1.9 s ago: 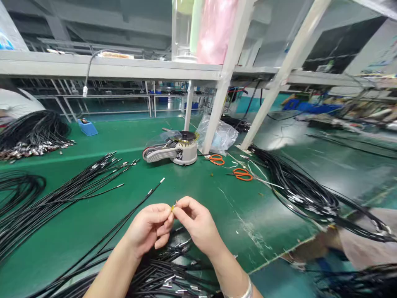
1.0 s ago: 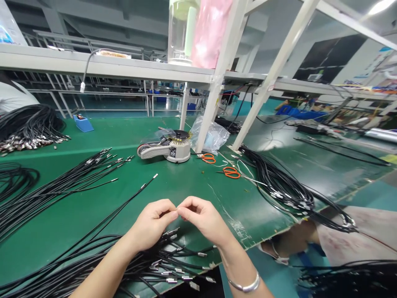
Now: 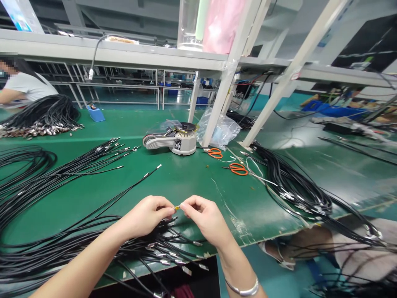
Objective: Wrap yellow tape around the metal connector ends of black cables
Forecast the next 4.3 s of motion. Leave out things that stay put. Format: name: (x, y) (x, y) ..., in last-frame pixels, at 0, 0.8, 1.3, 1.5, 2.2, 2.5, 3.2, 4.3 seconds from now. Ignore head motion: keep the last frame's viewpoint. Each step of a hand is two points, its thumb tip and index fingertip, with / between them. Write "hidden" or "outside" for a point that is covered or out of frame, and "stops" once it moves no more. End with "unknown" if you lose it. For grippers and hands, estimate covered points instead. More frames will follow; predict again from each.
black cable with metal connector: (174, 209) (177, 211) (177, 214) (178, 213) (164, 208) stops
black cable with metal connector: (156, 169) (156, 169) (156, 169) (156, 169) (156, 169) (156, 169) (172, 175) (165, 195)
left hand: (174, 209)/(175, 219) (179, 212)/(177, 222) (177, 213)/(178, 224) (178, 212)/(178, 224) (156, 191)/(159, 192) (158, 168)/(156, 164) (172, 175)/(177, 176) (168, 200)/(162, 206)
right hand: (182, 204)/(183, 212) (181, 204)/(183, 211) (182, 207)/(184, 216) (182, 207)/(185, 217) (193, 224)/(196, 237) (193, 207)/(193, 215) (174, 172)/(175, 175) (168, 197)/(169, 200)

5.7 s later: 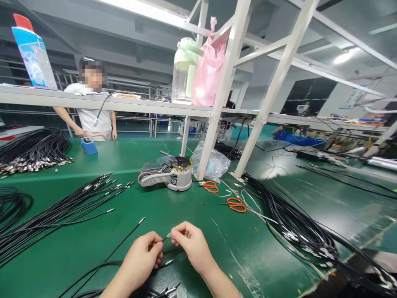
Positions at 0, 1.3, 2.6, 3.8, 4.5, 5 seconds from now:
black cable with metal connector: (166, 238) (160, 227) (163, 230) (161, 236) (163, 239) (162, 266)
piece of yellow tape: hidden (171, 227) (164, 232) (163, 235) (164, 238) (165, 264)
left hand: (164, 243)/(164, 249) (157, 234)/(162, 228) (154, 243)/(166, 228) (159, 236)/(162, 245) (163, 238)/(162, 251) (163, 265)/(159, 280)
right hand: (170, 230)/(172, 235) (173, 223)/(173, 229) (162, 231)/(161, 239) (165, 237)/(164, 242) (166, 238)/(165, 245) (163, 265)/(164, 261)

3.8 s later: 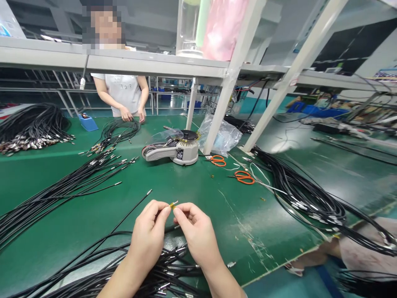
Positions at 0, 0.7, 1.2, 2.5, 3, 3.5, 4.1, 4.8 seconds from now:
black cable with metal connector: (171, 207) (172, 210) (174, 233) hidden hidden (177, 204) (175, 198) (176, 200)
piece of yellow tape: (172, 205) (174, 208) (176, 232) hidden hidden (183, 199) (185, 190) (182, 197)
left hand: (169, 206)/(172, 214) (172, 209)/(173, 219) (174, 233)/(171, 245) unknown
right hand: (175, 208)/(173, 212) (175, 209)/(175, 214) (174, 232)/(175, 229) unknown

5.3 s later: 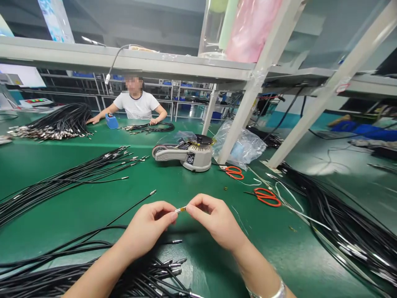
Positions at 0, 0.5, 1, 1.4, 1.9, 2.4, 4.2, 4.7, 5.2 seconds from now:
black cable with metal connector: (178, 210) (178, 210) (179, 213) (178, 214) (185, 221) (170, 243) hidden hidden hidden
black cable with metal connector: (149, 195) (149, 195) (149, 195) (149, 195) (149, 195) (159, 196) hidden (158, 202) (160, 205)
left hand: (179, 213)/(180, 219) (180, 211)/(179, 217) (180, 212)/(181, 218) (178, 214)/(182, 224) (176, 215)/(180, 226) (158, 198)/(160, 200) unknown
right hand: (187, 206)/(190, 214) (186, 206)/(190, 214) (184, 208)/(187, 216) (184, 210)/(185, 216) (187, 219)/(190, 224) (191, 203)/(186, 202) unknown

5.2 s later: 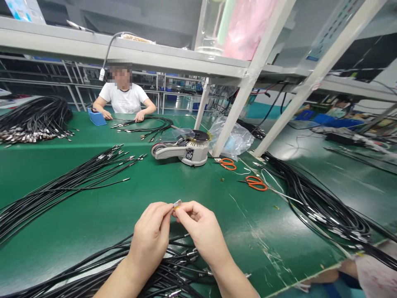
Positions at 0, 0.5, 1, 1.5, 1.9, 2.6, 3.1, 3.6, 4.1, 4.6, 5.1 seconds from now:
black cable with metal connector: (174, 206) (174, 207) (176, 207) (173, 205) (171, 204) (172, 208) (174, 214) (178, 227) (182, 224) (170, 212) (177, 217)
piece of yellow tape: (175, 209) (176, 208) (178, 208) (175, 206) (173, 203) (173, 207) (173, 212) (179, 223) (178, 214) (176, 207) (178, 213)
left hand: (170, 212)/(177, 208) (169, 215)/(181, 213) (169, 215)/(182, 207) (169, 210)/(174, 203) (168, 209)/(172, 206) (170, 207)/(170, 218) (175, 214)/(171, 226) (179, 224)/(173, 235) (182, 223)/(185, 231) (164, 214)/(166, 216) (176, 217)/(177, 224)
right hand: (175, 207)/(176, 215) (176, 208)/(177, 215) (177, 208)/(178, 216) (177, 207)/(172, 209) (179, 204)/(177, 208) (174, 209)/(172, 212) (174, 213)/(174, 217) (184, 223)/(179, 220) (184, 219)/(185, 226) (179, 202)/(181, 206) (180, 209)/(183, 214)

